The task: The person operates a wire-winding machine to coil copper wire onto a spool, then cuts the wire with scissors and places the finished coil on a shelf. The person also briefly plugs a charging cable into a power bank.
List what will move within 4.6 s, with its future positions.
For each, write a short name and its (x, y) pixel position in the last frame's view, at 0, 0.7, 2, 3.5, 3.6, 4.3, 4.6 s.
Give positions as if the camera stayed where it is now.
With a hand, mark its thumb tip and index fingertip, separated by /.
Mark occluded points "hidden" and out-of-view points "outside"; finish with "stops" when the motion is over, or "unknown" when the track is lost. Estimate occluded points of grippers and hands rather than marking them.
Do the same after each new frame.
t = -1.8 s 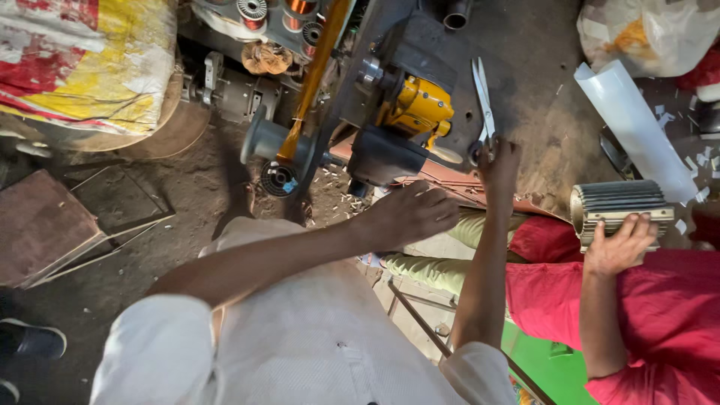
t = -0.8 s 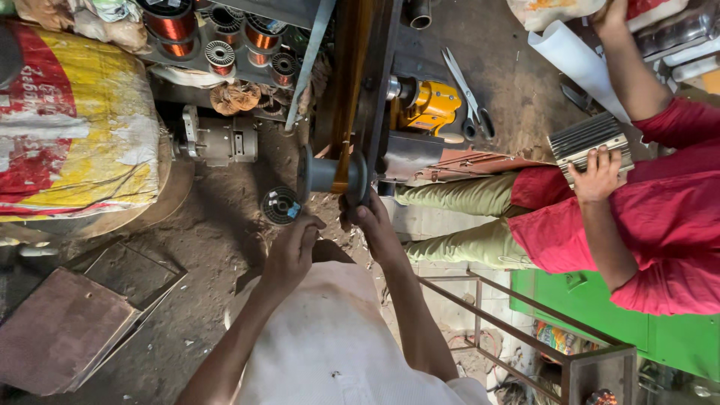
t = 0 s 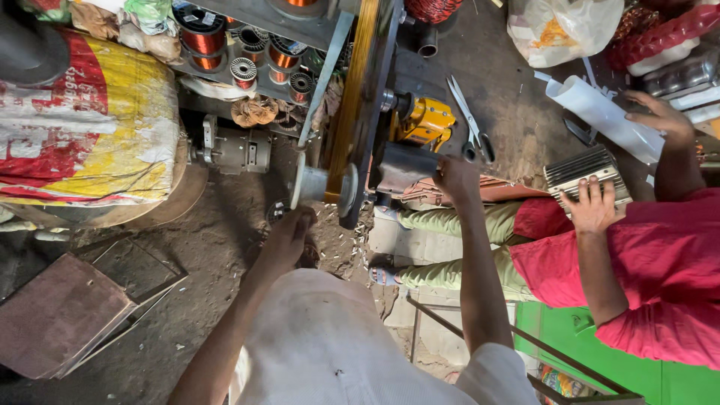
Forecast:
yellow crank handle: (439, 146) (440, 163) (478, 133) (472, 147) (472, 134) (446, 143) (470, 150)
winding arm with two spools and copper coil: (360, 96) (378, 83) (376, 134) (360, 116) (361, 100) (367, 66) (362, 81)
left hand: (306, 217)/(311, 218) (308, 213)/(311, 214) (306, 223)/(311, 223) (300, 247)/(305, 251) stops
right hand: (436, 173)/(439, 163) (439, 177)/(440, 176) (510, 98)/(506, 120) (501, 119)/(496, 133) (495, 111)/(492, 117) (448, 160)/(448, 155) (501, 130)/(497, 146)

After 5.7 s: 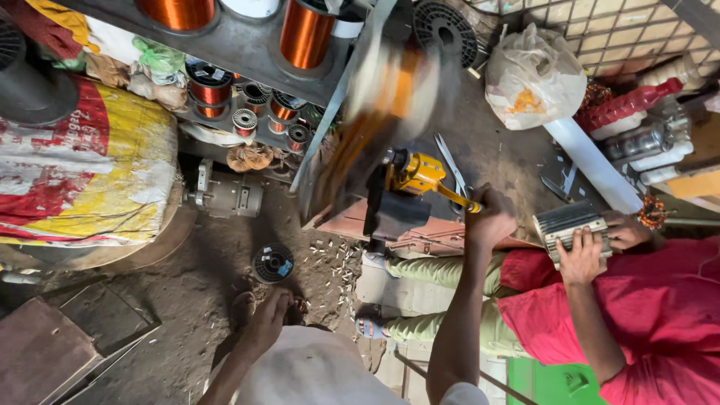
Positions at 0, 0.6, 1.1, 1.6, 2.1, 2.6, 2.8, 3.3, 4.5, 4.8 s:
yellow crank handle: (457, 198) (433, 163) (452, 190) (441, 163) (443, 201) (444, 156) (435, 163) (459, 183) (460, 171) (438, 163)
winding arm with two spools and copper coil: (366, 133) (367, 140) (364, 122) (358, 125) (356, 151) (359, 129) (371, 111) (362, 156) (368, 162) (355, 121)
right hand: (480, 187)/(478, 195) (433, 166)/(442, 159) (479, 181)/(475, 191) (441, 153)/(444, 148) (458, 203)/(457, 209) (450, 148)/(452, 146) (429, 170)/(434, 169) (477, 175)/(477, 181) (476, 155)/(477, 155) (436, 153)/(442, 149)

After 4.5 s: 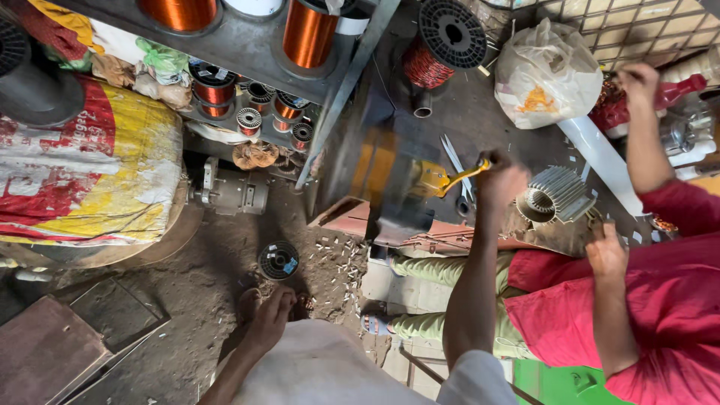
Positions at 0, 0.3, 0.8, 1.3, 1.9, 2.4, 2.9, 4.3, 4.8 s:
yellow crank handle: (467, 174) (445, 165) (456, 198) (451, 158) (457, 199) (453, 151) (454, 196) (469, 174) (445, 168)
winding arm with two spools and copper coil: (374, 163) (361, 121) (376, 126) (362, 132) (361, 149) (370, 117) (366, 135) (385, 136) (374, 111)
right hand: (483, 158)/(484, 158) (443, 155)/(449, 152) (469, 203)/(471, 207) (456, 153)/(460, 150) (476, 202)/(477, 206) (456, 145)/(458, 141) (465, 206)/(467, 208) (485, 157)/(484, 156) (443, 187)/(447, 184)

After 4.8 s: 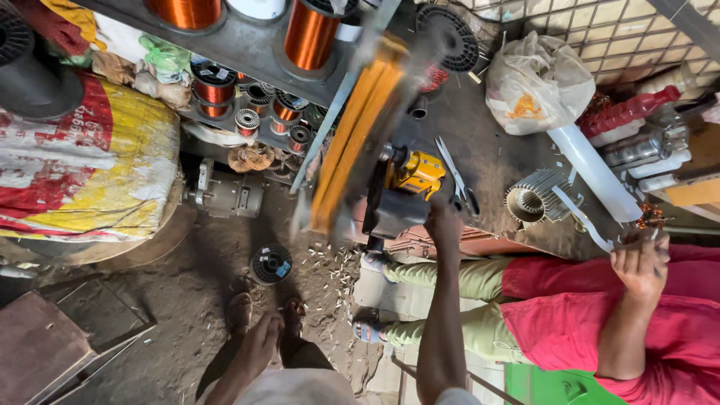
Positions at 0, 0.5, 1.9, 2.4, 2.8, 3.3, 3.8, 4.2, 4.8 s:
yellow crank handle: (431, 191) (454, 202) (445, 184) (430, 210) (455, 206) (429, 188) (447, 207) (447, 179) (434, 204)
winding arm with two spools and copper coil: (360, 135) (349, 173) (352, 175) (355, 142) (366, 167) (352, 147) (357, 131) (368, 170) (371, 133)
left hand: (277, 323)/(280, 324) (279, 315)/(282, 316) (282, 319)/(284, 320) (279, 317)/(282, 310) (281, 314)/(283, 316) (283, 314)/(285, 314) stops
right hand: (429, 210)/(433, 207) (472, 188)/(480, 191) (452, 174)/(454, 173) (430, 222)/(433, 219) (474, 189)/(473, 193) (426, 188)/(432, 184) (459, 211)/(462, 215) (460, 164)/(463, 164) (436, 215)/(438, 218)

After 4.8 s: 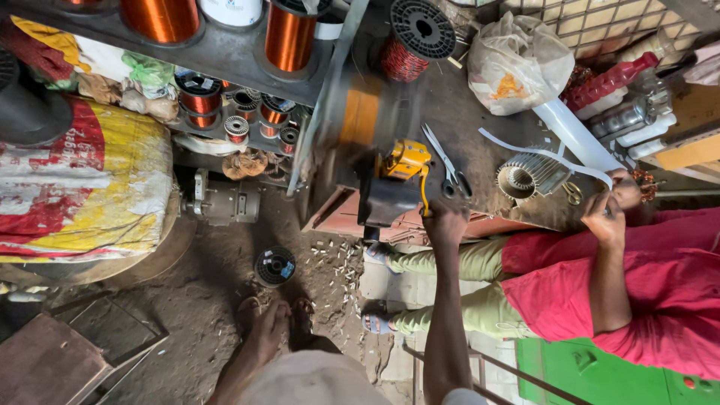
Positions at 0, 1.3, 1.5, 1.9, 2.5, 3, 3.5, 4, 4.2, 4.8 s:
yellow crank handle: (424, 191) (433, 196) (446, 197) (434, 161) (432, 193) (447, 167) (422, 177) (452, 197) (450, 178) (423, 182)
winding arm with two spools and copper coil: (358, 126) (349, 146) (349, 134) (351, 168) (357, 146) (357, 142) (347, 123) (348, 164) (365, 181) (358, 132)
right hand: (427, 202)/(429, 205) (441, 207)/(445, 213) (464, 187)/(466, 197) (440, 152)/(445, 152) (440, 205)/(442, 209) (457, 147)/(461, 151) (422, 193)/(424, 193) (473, 181)/(474, 193) (464, 158)/(466, 162) (426, 196)/(427, 197)

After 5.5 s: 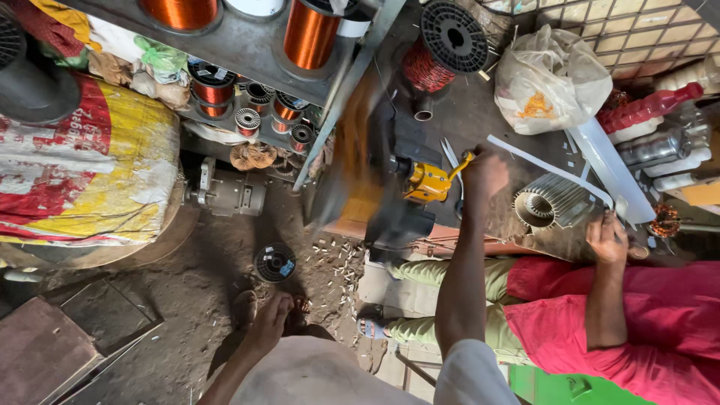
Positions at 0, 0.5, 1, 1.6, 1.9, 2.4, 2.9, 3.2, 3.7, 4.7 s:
yellow crank handle: (459, 169) (434, 189) (467, 192) (440, 181) (452, 200) (453, 171) (441, 204) (466, 193) (446, 180) (468, 198)
winding arm with two spools and copper coil: (360, 163) (361, 115) (377, 169) (364, 117) (376, 150) (374, 172) (366, 126) (368, 128) (385, 138) (377, 137)
left hand: (287, 300)/(289, 302) (285, 301)/(288, 301) (286, 300)/(289, 300) (287, 305)/(291, 302) (289, 299)/(290, 297) (291, 290)/(294, 288) (287, 295)/(290, 294) (290, 290)/(291, 289) (291, 290)/(295, 291) (295, 283)/(298, 281)
right hand: (467, 155)/(472, 156) (438, 208)/(438, 207) (493, 170)/(490, 177) (440, 202)/(442, 202) (471, 203)/(472, 210) (461, 158)/(462, 158) (446, 216)/(448, 219) (492, 181)/(490, 190) (455, 166)/(454, 166) (489, 198)/(489, 201)

